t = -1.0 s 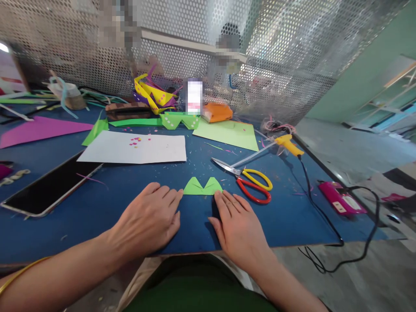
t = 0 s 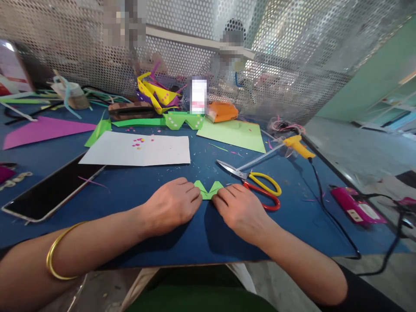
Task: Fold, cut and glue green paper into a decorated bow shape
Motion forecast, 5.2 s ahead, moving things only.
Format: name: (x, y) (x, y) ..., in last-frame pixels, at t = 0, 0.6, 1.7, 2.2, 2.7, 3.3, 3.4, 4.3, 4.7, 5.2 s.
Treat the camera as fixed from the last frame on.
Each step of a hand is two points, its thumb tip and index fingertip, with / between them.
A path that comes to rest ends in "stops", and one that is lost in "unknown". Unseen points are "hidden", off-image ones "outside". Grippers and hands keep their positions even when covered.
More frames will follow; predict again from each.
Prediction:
folded green paper bow: (207, 192) (208, 190) (211, 191) (212, 190) (212, 189) (212, 189) (211, 189) (208, 191) (204, 188) (203, 153)
left hand: (198, 198)/(197, 202) (200, 191)/(201, 197) (202, 192)/(208, 194) (202, 210)/(208, 203) (201, 212)/(209, 205) (200, 211)/(209, 201) (201, 211)/(208, 201) (191, 198)/(186, 197) (190, 191)/(184, 198) (208, 150)/(205, 158)
right hand: (219, 200)/(217, 204) (217, 192)/(214, 196) (219, 192)/(216, 192) (235, 195)/(227, 181) (220, 214)/(217, 192) (217, 219)/(215, 193) (214, 219)/(212, 194) (219, 207)/(209, 195) (214, 199)/(212, 202) (214, 158)/(211, 158)

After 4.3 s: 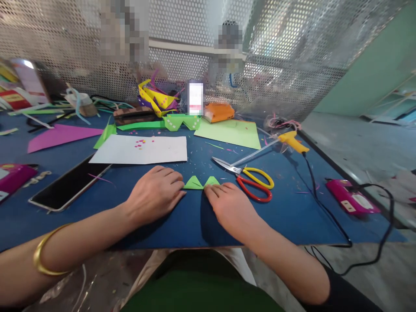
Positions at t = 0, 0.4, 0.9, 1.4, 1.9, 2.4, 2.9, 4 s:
folded green paper bow: (202, 185) (199, 182) (196, 150) (194, 152) (199, 153) (197, 155) (195, 154) (200, 157)
left hand: (185, 191)/(182, 190) (186, 185)/(180, 192) (199, 146)/(198, 155) (196, 151)/(195, 157) (200, 155)/(200, 159) (200, 157)/(197, 161) (198, 156)/(198, 161) (199, 157)/(205, 167)
right hand: (212, 200)/(204, 189) (207, 192)/(207, 195) (205, 154)/(203, 155) (200, 156)/(205, 150) (202, 157)/(207, 154) (200, 159)/(204, 157) (203, 152)/(206, 150) (209, 159)/(207, 164)

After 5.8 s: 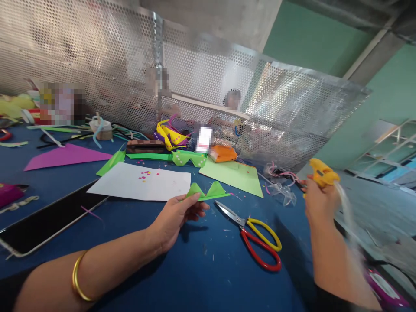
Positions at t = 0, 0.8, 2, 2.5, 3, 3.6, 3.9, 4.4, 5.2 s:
folded green paper bow: (207, 193) (201, 184) stops
yellow hot glue gun: (323, 174) (236, 212) (237, 211) (237, 210) (237, 210) (238, 211) (239, 209) (238, 210) (235, 213)
left hand: (203, 193)/(203, 203) (197, 186)/(202, 190) (200, 189)/(207, 190) (199, 189)/(207, 189) (200, 189)/(207, 191) (200, 189)/(206, 191) (199, 189)/(206, 193) (199, 189)/(206, 191) (198, 188)/(201, 196)
right hand: (305, 175)/(307, 171) (229, 218)/(227, 210) (230, 219)/(228, 214) (231, 218)/(228, 211) (231, 219)/(228, 211) (231, 219)/(229, 211) (232, 217)/(230, 209) (232, 218)/(230, 210) (230, 221)/(228, 212)

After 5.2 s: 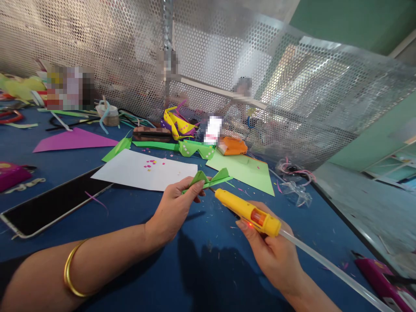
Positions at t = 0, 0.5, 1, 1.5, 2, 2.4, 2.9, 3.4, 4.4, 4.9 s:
folded green paper bow: (209, 180) (207, 179) (204, 179) (208, 182) (216, 192) (218, 193) (218, 193) (223, 200) stops
yellow hot glue gun: (249, 213) (258, 206) (302, 180) (302, 190) (302, 189) (303, 192) (312, 197) stops
left hand: (205, 181)/(209, 190) (204, 180)/(206, 187) (202, 180)/(200, 185) (206, 183)/(205, 189) (212, 191)/(214, 199) (216, 192)/(214, 201) (215, 193)/(214, 201) (219, 199)/(219, 209) (220, 203)/(217, 212) (221, 205)/(219, 213)
right hand: (240, 220)/(238, 210) (247, 212)/(243, 211) (293, 187)/(292, 188) (302, 195)/(305, 197) (301, 194)/(306, 193) (304, 202)/(306, 197) (264, 196)/(267, 177) (229, 208)/(232, 190) (231, 207)/(242, 195) (233, 206)/(233, 212)

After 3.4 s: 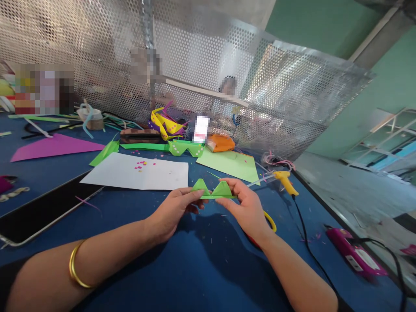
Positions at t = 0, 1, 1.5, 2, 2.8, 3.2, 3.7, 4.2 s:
folded green paper bow: (212, 192) (210, 192) (211, 193) (212, 194) (214, 196) (214, 197) (214, 197) (217, 202)
left hand: (208, 190)/(208, 200) (209, 194)/(206, 203) (209, 196)/(208, 203) (210, 199)/(207, 209) (211, 200)/(206, 210) (209, 202)/(200, 212) (210, 202)/(205, 208) (203, 181)/(211, 207)
right hand: (217, 198)/(220, 182) (219, 197)/(228, 186) (221, 196)/(221, 201) (220, 197)/(225, 200) (217, 201)/(220, 191) (216, 203)/(218, 192) (216, 202)/(219, 194) (230, 201)/(227, 199)

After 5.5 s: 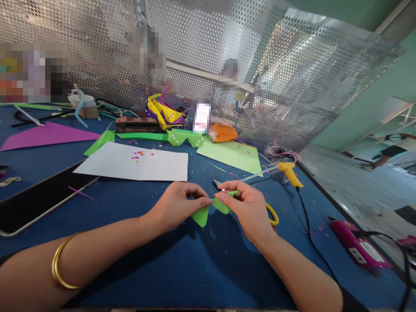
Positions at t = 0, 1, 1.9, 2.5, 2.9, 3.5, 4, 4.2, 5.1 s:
folded green paper bow: (213, 205) (212, 200) (205, 190) (206, 189) (211, 203) (211, 203) (209, 204) (210, 199) (209, 202)
left hand: (214, 199)/(209, 206) (210, 190)/(207, 204) (209, 188)/(201, 196) (210, 185)/(204, 193) (215, 196)/(208, 209) (214, 197)/(209, 206) (216, 200)/(210, 207) (213, 189)/(212, 200) (211, 200)/(207, 191)
right hand: (216, 194)/(218, 188) (219, 192)/(223, 187) (244, 174)/(249, 196) (236, 175)/(229, 185) (221, 190)/(223, 189) (222, 191)/(223, 190) (220, 192)/(221, 191) (224, 189)/(225, 188) (220, 192)/(220, 191)

